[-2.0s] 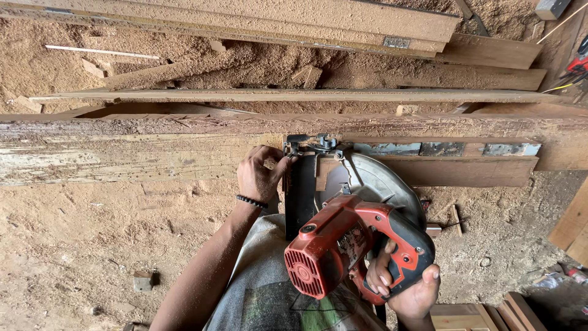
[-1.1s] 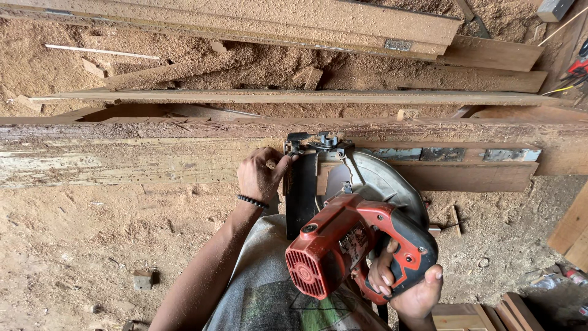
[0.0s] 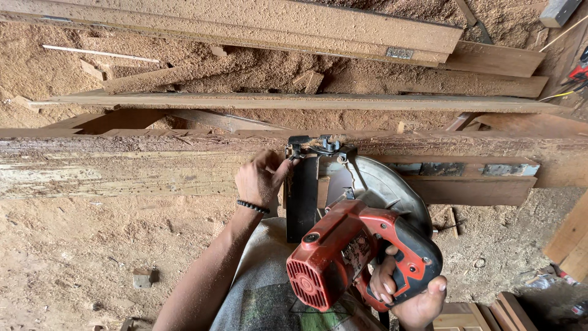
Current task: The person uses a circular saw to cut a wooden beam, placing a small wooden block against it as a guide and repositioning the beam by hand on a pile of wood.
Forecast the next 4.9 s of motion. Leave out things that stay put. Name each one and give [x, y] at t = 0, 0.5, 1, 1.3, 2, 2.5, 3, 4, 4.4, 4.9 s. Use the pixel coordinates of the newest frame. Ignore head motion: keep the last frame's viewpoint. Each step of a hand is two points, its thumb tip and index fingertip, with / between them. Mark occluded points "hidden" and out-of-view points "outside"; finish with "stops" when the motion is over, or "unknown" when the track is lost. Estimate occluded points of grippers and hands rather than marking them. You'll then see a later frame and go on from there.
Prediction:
red circular saw: [358, 232] [361, 225] [368, 218] [370, 214] [369, 217] [419, 270] [401, 293] [380, 272] [379, 265] [396, 270]
short wooden beam with worn blue edge: [434, 184] [435, 182] [442, 175] [445, 174] [451, 200] [348, 192] [431, 190] [429, 182] [407, 172] [402, 170]
left hand: [297, 164]/[276, 174] [297, 156]/[283, 165] [296, 150]/[286, 163] [299, 145]/[281, 169] [292, 181]/[290, 175] [285, 179]/[301, 176] [304, 212]/[314, 163] [297, 202]/[306, 151] [325, 206]/[340, 157] [385, 197]/[401, 167]
right hand: [441, 288]/[390, 260] [445, 279]/[394, 252] [455, 272]/[403, 246] [462, 269]/[407, 242] [409, 298]/[402, 260] outside [407, 328]/[410, 325] [382, 316]/[378, 330] [384, 311]/[389, 294] [409, 316]/[412, 308]

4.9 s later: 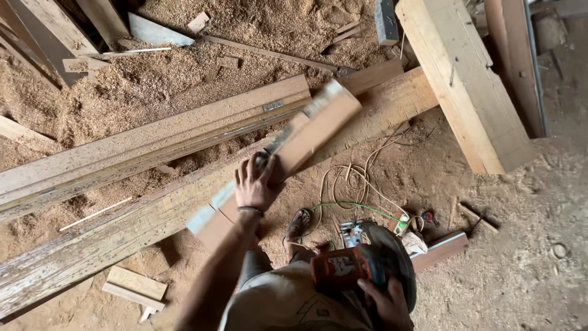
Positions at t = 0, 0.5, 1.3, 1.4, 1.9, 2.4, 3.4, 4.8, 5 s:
red circular saw: [365, 265] [386, 273] [342, 193] [338, 190] [334, 169] [336, 169] [333, 172] [341, 171] [342, 170]
short wooden beam with worn blue edge: [277, 164] [281, 165] [284, 163] [286, 158] [288, 143] stops
left hand: [284, 192]/[273, 161] [299, 197]/[277, 170] [279, 195]/[276, 172] [280, 191]/[277, 168] [287, 170]/[285, 152] [284, 168]/[285, 154] stops
right hand: [364, 288]/[375, 284] [387, 294]/[387, 284] [359, 225]/[360, 227] [354, 216]/[356, 221] [348, 188]/[351, 196] [351, 188]/[353, 197] [370, 226]/[356, 238] [372, 196]/[379, 186] [372, 196]/[382, 185]

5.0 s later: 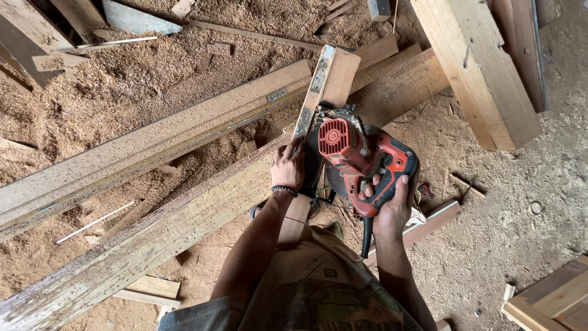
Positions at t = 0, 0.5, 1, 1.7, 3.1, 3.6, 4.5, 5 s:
red circular saw: [363, 158] [364, 158] [362, 159] [360, 161] [445, 245] [438, 235] [296, 224] [294, 223]
short wooden beam with worn blue edge: [307, 133] [307, 133] [308, 134] [307, 132] [306, 145] [314, 157] [308, 158] [300, 159]
left hand: [302, 161]/[304, 150] [302, 160]/[304, 149] [302, 161]/[304, 149] [302, 160]/[303, 149] [283, 162]/[326, 166] [344, 174]/[319, 135] [250, 219]/[228, 191] [240, 209]/[220, 191]
right hand: [401, 184]/[408, 172] [402, 183]/[409, 170] [417, 188]/[416, 171] [373, 227]/[362, 232] [455, 282]/[455, 285] [460, 275]/[456, 236] [332, 253]/[316, 229] [342, 218]/[315, 223]

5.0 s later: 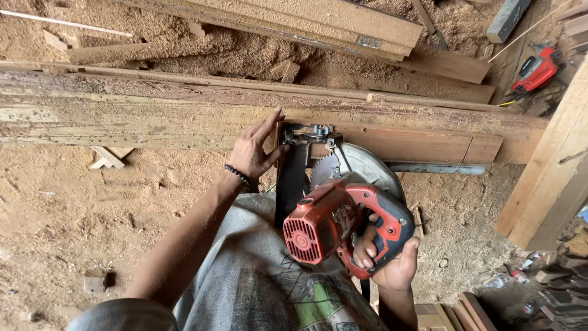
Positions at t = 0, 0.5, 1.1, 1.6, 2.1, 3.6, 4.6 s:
red circular saw: [342, 207] [343, 204] [342, 202] [343, 201] [343, 199] [346, 188] [349, 180]
short wooden beam with worn blue edge: [390, 150] [389, 144] [390, 143] [391, 142] [392, 142] [394, 138] [400, 137]
left hand: [288, 151]/[282, 118] [288, 147]/[283, 125] [287, 144]/[283, 126] [288, 143]/[283, 126] [288, 141]/[282, 125] [287, 132]/[280, 130] [288, 124]/[277, 130]
right hand: [416, 249]/[372, 226] [417, 248]/[378, 235] [419, 247]/[377, 234] [419, 245]/[377, 233] [419, 244]/[377, 232] [423, 229]/[382, 219] [429, 220]/[385, 210]

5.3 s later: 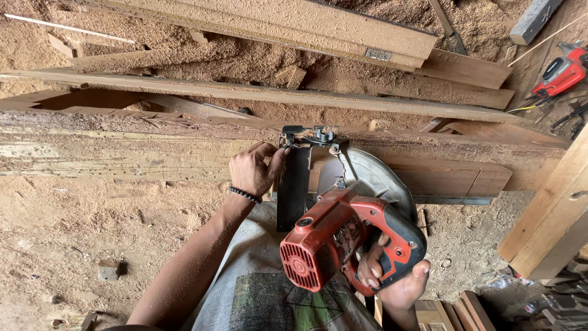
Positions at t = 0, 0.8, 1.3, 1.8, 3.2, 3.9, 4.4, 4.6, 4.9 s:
red circular saw: [346, 219] [353, 207] [358, 194] [358, 191] [416, 304] [423, 291] [372, 245] [421, 305] [416, 274]
short wooden beam with worn blue edge: [409, 177] [419, 172] [427, 171] [440, 197] [407, 215] [258, 137] [59, 110] outside outside
left hand: [288, 153]/[277, 163] [291, 144]/[275, 163] [297, 131]/[272, 162] [284, 143]/[280, 153] [294, 202]/[313, 165] [233, 233]/[189, 227] [147, 208]/[81, 209] [204, 109]/[154, 60] [171, 108]/[99, 64]
right hand: [425, 271]/[381, 252] [436, 265]/[388, 238] [444, 255]/[393, 226] [425, 232]/[387, 205] outside [423, 326]/[426, 292] [379, 289]/[389, 303] outside/[405, 330] [401, 309]/[415, 287]

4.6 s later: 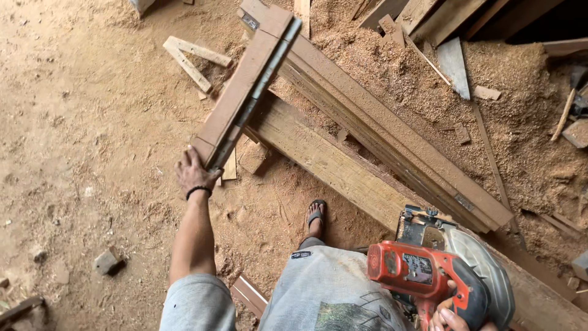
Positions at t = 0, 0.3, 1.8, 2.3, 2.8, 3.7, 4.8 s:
red circular saw: [439, 268] [424, 249] hidden hidden [451, 271] [421, 228] [291, 247]
short wooden beam with worn blue edge: [246, 90] [201, 93] hidden hidden hidden [22, 276] [22, 276]
short blue-edged beam with square hole: hidden hidden [541, 143] outside [414, 110] [264, 187] [303, 191]
left hand: [219, 177]/[186, 152] [197, 180]/[154, 162] [564, 165]/[541, 172] outside/[556, 156] [417, 127]/[393, 137] [308, 212]/[305, 195] [224, 234]/[213, 221]
right hand: [442, 312]/[443, 306] [430, 288]/[433, 264] unknown

